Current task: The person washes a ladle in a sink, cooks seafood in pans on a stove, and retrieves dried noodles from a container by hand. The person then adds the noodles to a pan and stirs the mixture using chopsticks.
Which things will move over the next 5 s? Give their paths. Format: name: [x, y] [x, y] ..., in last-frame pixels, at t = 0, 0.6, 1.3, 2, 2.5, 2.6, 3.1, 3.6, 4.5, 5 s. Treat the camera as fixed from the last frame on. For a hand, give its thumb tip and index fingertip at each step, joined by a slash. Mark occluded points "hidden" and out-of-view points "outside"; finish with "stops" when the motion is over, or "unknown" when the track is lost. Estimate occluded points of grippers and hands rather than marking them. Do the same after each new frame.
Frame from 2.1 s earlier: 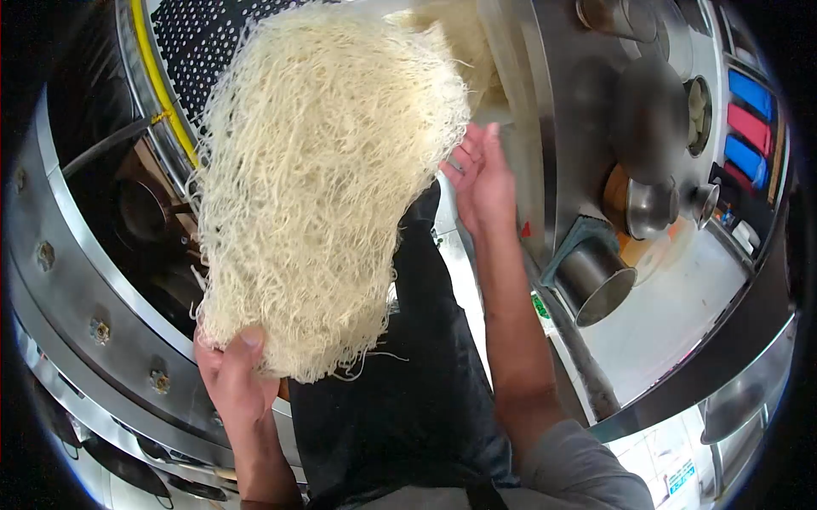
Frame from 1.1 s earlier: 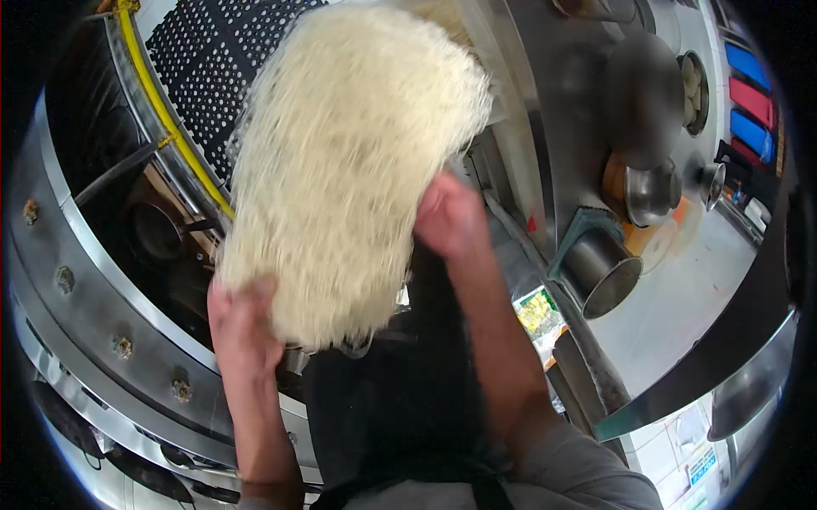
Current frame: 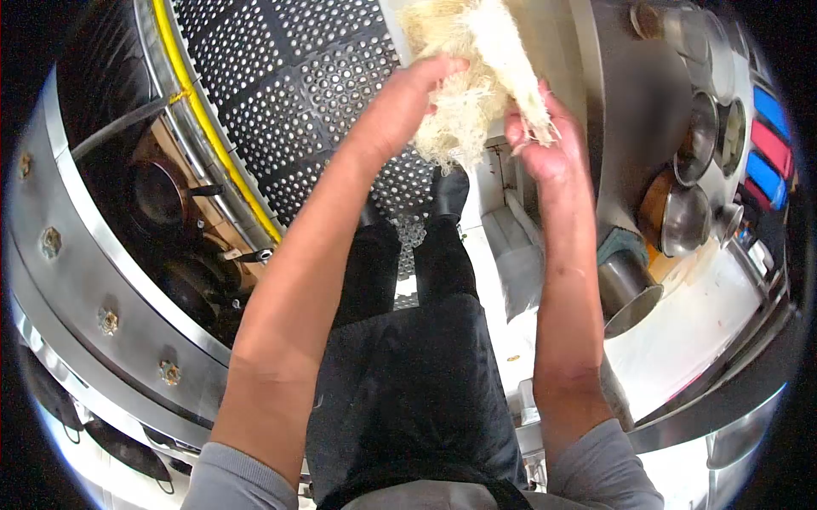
thick sheet of dried noodles: [457, 108] [413, 100] [521, 402] stops
thin sheet of dried noodles: [511, 61] [548, 78] [456, 188] [430, 228] [183, 483] outside hidden hidden outside outside
left hand: [459, 66]/[462, 68] [430, 105]/[427, 77] [352, 107]/[406, 98] [317, 250]/[330, 201] [187, 488]/[154, 429] outside/[157, 488] outside outside outside outside
right hand: [543, 84]/[528, 83] [566, 116]/[532, 105] [522, 242]/[517, 204] [610, 87]/[638, 74] [431, 454]/[442, 414] [439, 490]/[451, 461] outside unknown

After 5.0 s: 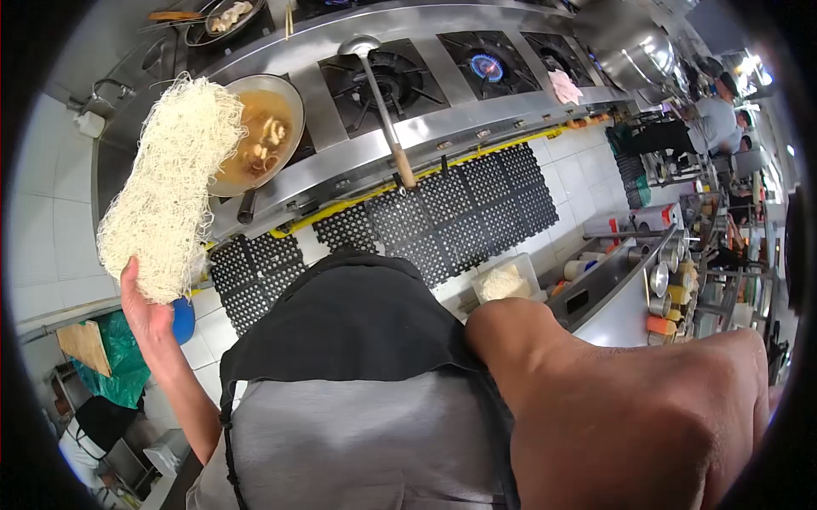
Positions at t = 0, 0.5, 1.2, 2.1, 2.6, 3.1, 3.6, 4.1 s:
thin sheet of dried noodles: [170, 187] [177, 187] [183, 189] [191, 170] [194, 171] [184, 185] [188, 189] hidden
left hand: [132, 258]/[141, 239] [136, 258]/[143, 240] [138, 256]/[147, 243] [144, 243]/[155, 219] [162, 259]/[169, 217] [141, 254]/[148, 232] [147, 257]/[152, 235] unknown

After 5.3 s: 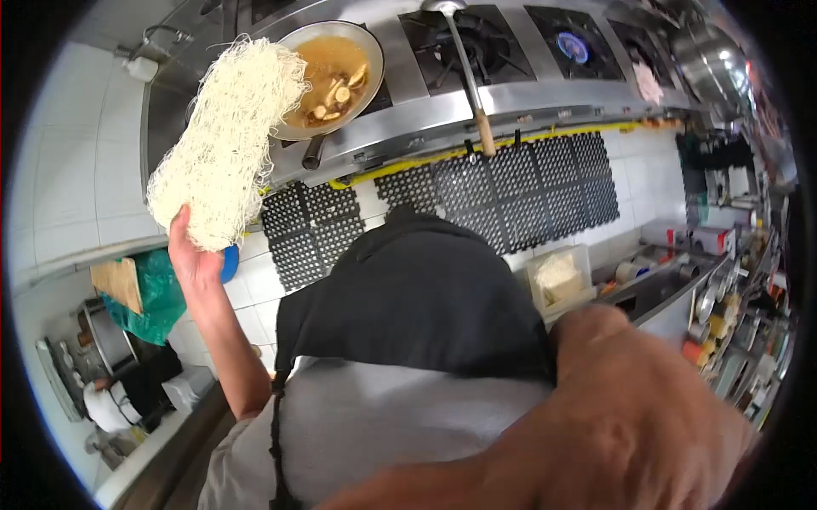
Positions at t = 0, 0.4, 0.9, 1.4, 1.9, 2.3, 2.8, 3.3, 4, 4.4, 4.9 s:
thin sheet of dried noodles: [226, 140] [226, 138] [221, 114] [268, 92] [291, 76] [291, 54] [314, 79] [314, 65] [292, 69] [307, 76] [306, 79]
long metal ladle with wooden handle: [467, 75] [467, 75] [467, 75] [467, 75] [467, 75] [467, 75] [467, 75] [467, 75] [467, 75] [467, 75] [462, 56]
left hand: [186, 200]/[197, 179] [180, 197]/[187, 180] [181, 134]/[187, 126] [244, 85]/[238, 84] [271, 70]/[264, 68] [266, 61]/[259, 51] [308, 113]/[313, 105] [305, 89]/[312, 79] [274, 61]/[264, 56] [278, 66]/[271, 61] [265, 97]/[274, 83]
right hand: [575, 506]/[480, 469] [592, 476]/[463, 416] [475, 305]/[452, 230] [499, 270]/[476, 230] [505, 271]/[484, 235] [485, 267]/[468, 230] [465, 260]/[457, 229] [464, 255]/[458, 226] [453, 239]/[455, 219] [480, 204]/[490, 187] [470, 113]/[482, 92]

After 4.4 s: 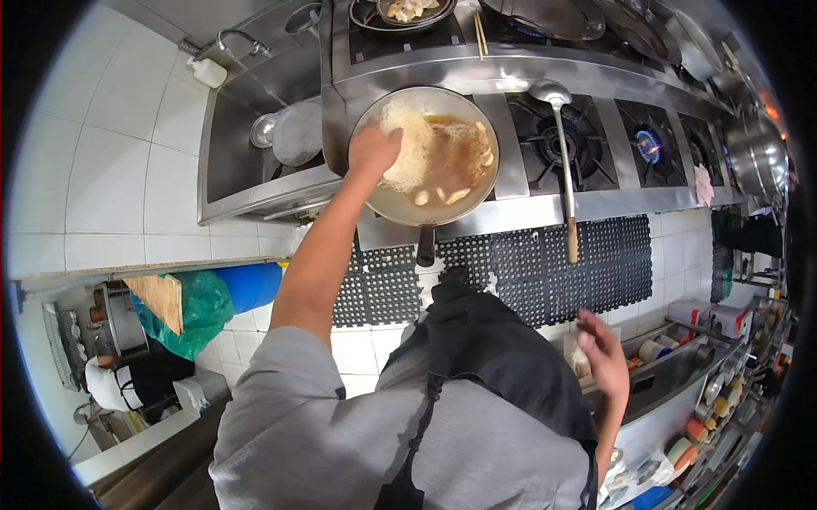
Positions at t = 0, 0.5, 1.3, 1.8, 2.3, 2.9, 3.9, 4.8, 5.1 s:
long metal ladle with wooden handle: [566, 167] [564, 157] [504, 185] [452, 210] [457, 221] [472, 220] [552, 188] stops
left hand: [395, 135]/[383, 124] [379, 168]/[389, 154] [392, 181]/[392, 181] [351, 233]/[343, 220] [399, 253]/[434, 275] [431, 318]/[428, 318] [508, 352]/[505, 339] [601, 349]/[600, 341] [600, 358]/[597, 354]
right hand: [581, 337]/[585, 315] [564, 221]/[578, 201] [513, 261]/[521, 262] [486, 288]/[491, 285] [499, 293]/[505, 282] [510, 292]/[518, 275] [592, 306]/[603, 300] [580, 364]/[576, 370] [591, 363]/[585, 363]

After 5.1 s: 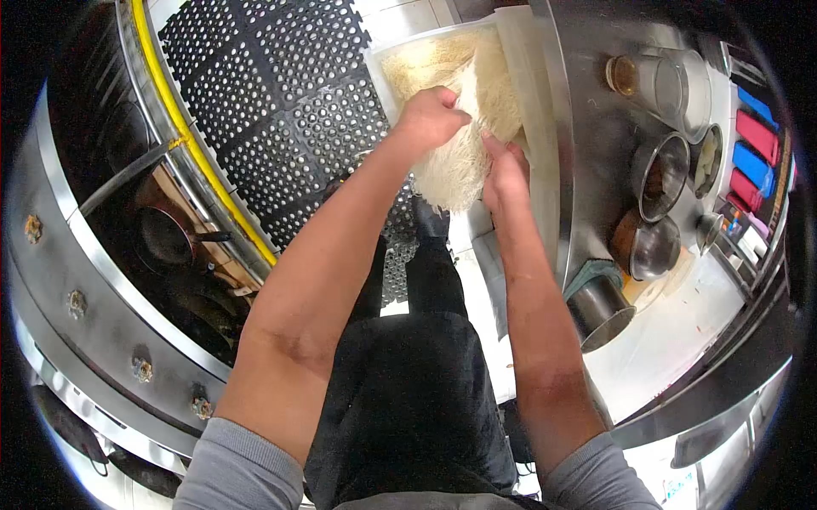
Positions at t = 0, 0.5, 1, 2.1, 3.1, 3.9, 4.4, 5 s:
thick sheet of dried noodles: [457, 143] [453, 136] [452, 125] [456, 125] hidden hidden hidden hidden
small bunch of dried noodles: hidden hidden [435, 79] [386, 150] outside outside outside [271, 508]
left hand: [469, 123]/[458, 115] [453, 82]/[450, 79] [411, 96]/[410, 91] [391, 163]/[397, 155] outside outside [459, 457]/[466, 445] [434, 479]/[437, 468]
right hand: [483, 135]/[486, 129] [488, 119]/[509, 117] [469, 127]/[494, 108] [508, 151]/[551, 139] outside outside outside outside

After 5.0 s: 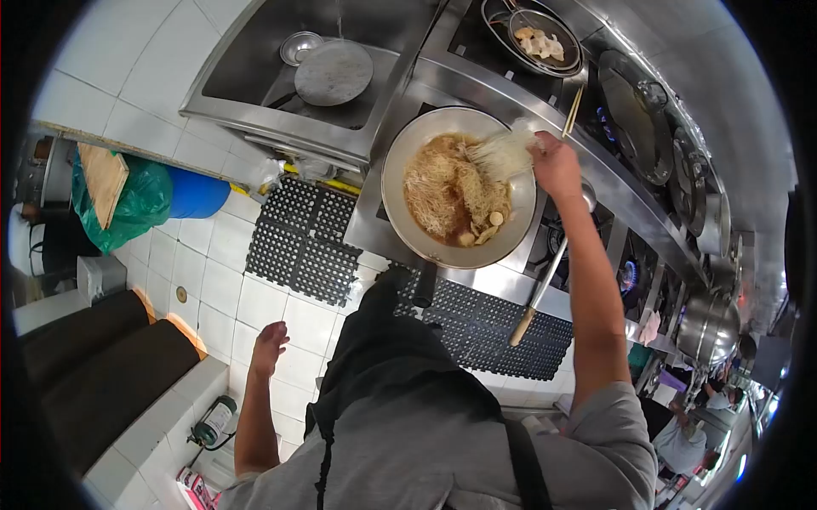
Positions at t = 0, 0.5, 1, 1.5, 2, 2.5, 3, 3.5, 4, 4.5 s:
small bunch of dried noodles: [503, 153] [474, 166] [473, 159] [473, 159] [473, 159] hidden hidden hidden hidden hidden
long metal ladle with wooden handle: [553, 268] [553, 268] [553, 268] [561, 256] [533, 285] [513, 277] [485, 264] [506, 275] [476, 279] [515, 264]
left hand: [283, 328]/[283, 325] [283, 358]/[283, 358] [282, 337]/[283, 333] [324, 377]/[323, 368] outside outside outside outside outside outside
right hand: [533, 148]/[538, 137] [502, 172]/[507, 161] [506, 186]/[525, 165] [534, 314]/[547, 304] [523, 351]/[520, 351] [508, 345]/[515, 338] [495, 332]/[503, 324] [503, 347]/[512, 340] [494, 354]/[502, 346] [528, 333]/[536, 319]

